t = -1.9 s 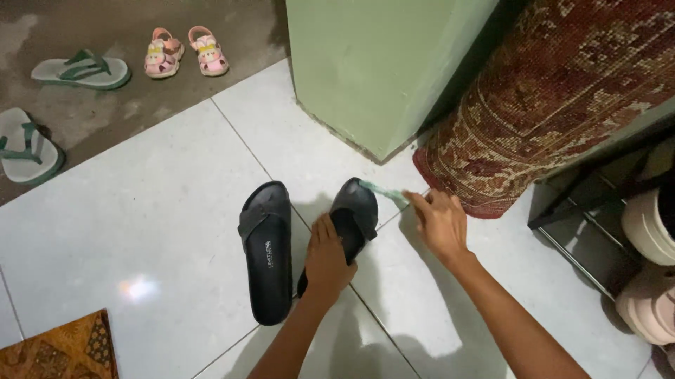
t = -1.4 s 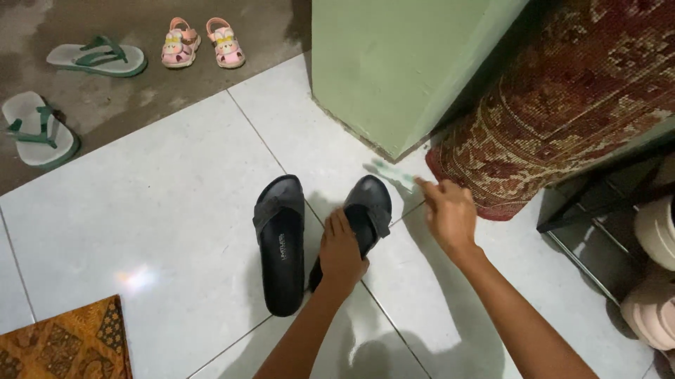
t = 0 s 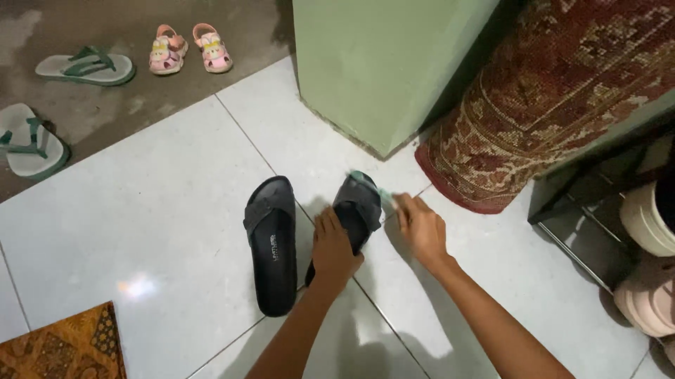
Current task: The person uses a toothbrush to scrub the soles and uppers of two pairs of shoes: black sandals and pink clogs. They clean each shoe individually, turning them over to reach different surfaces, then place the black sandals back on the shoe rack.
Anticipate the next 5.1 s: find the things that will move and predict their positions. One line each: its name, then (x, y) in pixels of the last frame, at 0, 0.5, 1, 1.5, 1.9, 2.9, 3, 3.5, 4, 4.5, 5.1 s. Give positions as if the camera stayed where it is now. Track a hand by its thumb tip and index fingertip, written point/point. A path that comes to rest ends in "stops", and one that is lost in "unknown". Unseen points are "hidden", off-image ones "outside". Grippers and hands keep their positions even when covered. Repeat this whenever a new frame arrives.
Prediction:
black slide sandal: (350, 222) (351, 219) (348, 224) (347, 221) (344, 223) (341, 229) (343, 232) (365, 208) (369, 207) (368, 206) (353, 220)
green toothbrush: (388, 198) (402, 206) (413, 213) (401, 263) (397, 263) (397, 251) (378, 264) (379, 235) (414, 220) (428, 201) (441, 211)
left hand: (361, 251)/(328, 204) (363, 250)/(327, 205) (365, 237)/(318, 211) (367, 237)/(318, 211) (366, 238)/(316, 212) (315, 214)/(336, 178) (316, 202)/(333, 180) (332, 243)/(322, 195) (344, 246)/(328, 212) (342, 235)/(328, 198) (321, 250)/(316, 198)
right hand: (401, 207)/(397, 196) (414, 212)/(412, 204) (412, 244)/(411, 232) (409, 273)/(409, 262) (400, 267)/(403, 254) (413, 273)/(403, 255) (398, 281)/(385, 258) (388, 244)/(379, 228) (430, 233)/(421, 218) (441, 207)/(429, 201) (462, 214)/(450, 206)

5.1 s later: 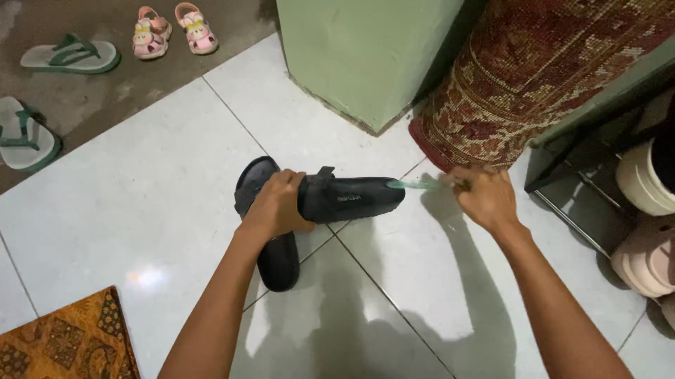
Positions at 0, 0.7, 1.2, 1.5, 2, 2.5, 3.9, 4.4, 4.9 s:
black slide sandal: (341, 198) (342, 188) (342, 189) (341, 190) (329, 184) (319, 189) (312, 189) (316, 178) (307, 188)
green toothbrush: (430, 184) (382, 207) (411, 200) (415, 207) (362, 232) (388, 203) (356, 156) (377, 157) (393, 198)
left hand: (310, 229)/(303, 177) (313, 226)/(309, 173) (314, 226)/(311, 176) (315, 233)/(309, 176) (314, 222)/(304, 169) (305, 230)/(290, 169) (276, 214)/(285, 159) (278, 199)/(303, 144) (270, 220)/(282, 155)
right hand: (451, 185)/(439, 179) (395, 224)/(387, 208) (416, 210)/(409, 200) (423, 220)/(414, 213) (379, 248)/(371, 231) (400, 215)/(394, 202) (374, 158)/(362, 151) (399, 154)/(382, 149) (407, 209)/(398, 195)

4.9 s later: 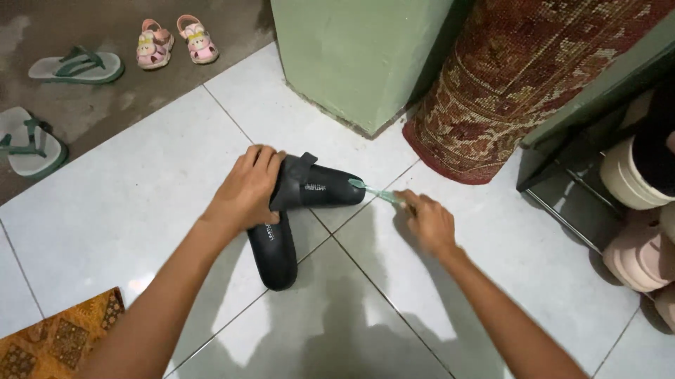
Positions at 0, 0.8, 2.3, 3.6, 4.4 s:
black slide sandal: (307, 185) (304, 196) (300, 190) (309, 192) (303, 200)
green toothbrush: (390, 196) (362, 200) (408, 178) (389, 186) (345, 192)
left hand: (272, 216)/(283, 154) (293, 237)/(271, 182) (297, 217)/(314, 216) (293, 238)/(272, 187) (291, 247)/(260, 191)
right hand: (404, 207)/(395, 194) (376, 214)/(373, 199) (412, 204)/(407, 199) (389, 210)/(380, 198) (352, 209)/(341, 196)

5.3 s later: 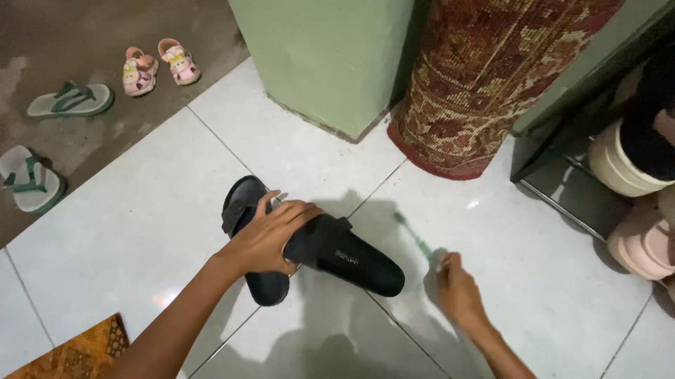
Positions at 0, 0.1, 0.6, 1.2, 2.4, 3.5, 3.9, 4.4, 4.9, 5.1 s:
black slide sandal: (334, 251) (336, 242) (334, 222) (276, 107) (308, 186) (327, 216) (329, 215) (328, 219) (313, 215) (320, 209)
black slide sandal: (251, 230) (251, 230) (256, 229) (186, 155) (230, 200) (273, 213) stops
green toothbrush: (425, 248) (418, 261) (400, 260) (400, 260) (400, 260) (360, 228) (342, 231) (390, 265) (382, 252) (368, 218)
left hand: (291, 268)/(318, 213) (294, 246)/(320, 198) (295, 253)/(238, 233) (179, 191)/(194, 159) (263, 232)/(239, 216) (298, 231)/(288, 222) (320, 184)/(332, 160) (317, 183)/(320, 161) (305, 185)/(312, 165) (310, 185)/(318, 163)
right hand: (437, 272)/(443, 264) (431, 283)/(437, 275) (327, 283)/(345, 237) (336, 126)/(302, 132) (321, 219)/(322, 206) (377, 236)/(371, 220) (360, 259)/(354, 232) (408, 275)/(397, 258) (401, 242)/(389, 225) (392, 231)/(379, 217)

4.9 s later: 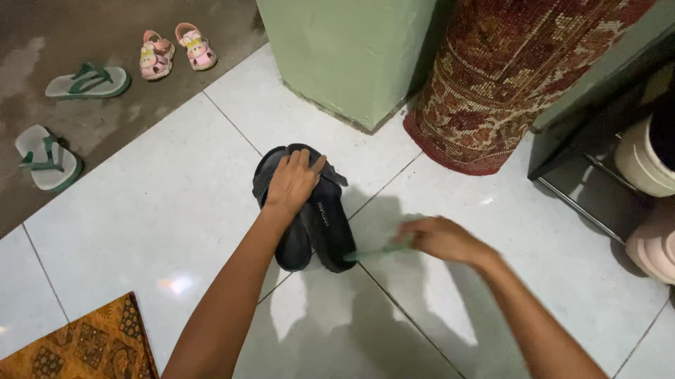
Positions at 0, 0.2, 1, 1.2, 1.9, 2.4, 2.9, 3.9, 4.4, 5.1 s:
black slide sandal: (322, 208) (329, 202) (283, 158) (282, 156) (288, 161) (281, 163) (288, 165) (336, 204) (339, 201) (342, 197)
black slide sandal: (274, 205) (274, 205) (274, 205) (274, 205) (274, 205) (274, 205) (274, 205) (278, 211) (281, 211) (300, 208)
green toothbrush: (392, 247) (380, 212) (412, 217) (412, 209) (369, 156) (354, 165) (374, 158) hidden hidden (394, 316)
left hand: (315, 177)/(322, 158) (320, 177)/(329, 156) (257, 134)/(250, 119) (239, 154)/(237, 165) (272, 178)/(291, 179) (267, 179)/(287, 180) (266, 178)/(283, 177) (319, 240)/(261, 212) (314, 237)/(261, 220) (325, 232)/(284, 209)
right hand: (411, 238)/(398, 220) (402, 227)/(388, 212) (421, 241)/(411, 219) (422, 232)/(414, 211) (370, 177)/(365, 156) (353, 179)/(347, 157) (370, 174)/(368, 164) (329, 255)/(351, 215) (320, 237)/(341, 225) (321, 229)/(351, 215)

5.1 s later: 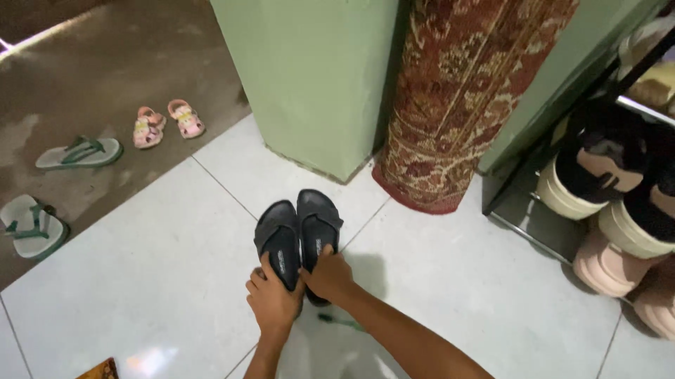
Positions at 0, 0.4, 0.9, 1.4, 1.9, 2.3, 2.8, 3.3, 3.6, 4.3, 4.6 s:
black slide sandal: (319, 240) (322, 236) (356, 224) (365, 219) (418, 252) (441, 279) (523, 269) (548, 261) (545, 253) (543, 237) (528, 237)
black slide sandal: (280, 253) (280, 261) (321, 288) (298, 306) (376, 313) (444, 293) (534, 251) (562, 231) (557, 222) (536, 196) (552, 204)
left hand: (303, 273)/(265, 255) (308, 280)/(264, 257) (343, 261)/(300, 237) (353, 258)/(308, 232) (397, 293)/(359, 249) (412, 315)/(385, 261) (496, 286)/(472, 236) (517, 283)/(510, 254) (505, 266)/(503, 246) (516, 230)/(516, 214) (500, 262)/(518, 236)
right hand: (301, 271)/(328, 256) (302, 275)/(334, 252) (337, 262)/(372, 239) (347, 256)/(385, 235) (398, 287)/(433, 277) (422, 307)/(449, 300) (512, 286)/(525, 288) (526, 268)/(559, 268) (521, 262)/(563, 264) (518, 235)/(536, 249) (518, 219)/(544, 216)

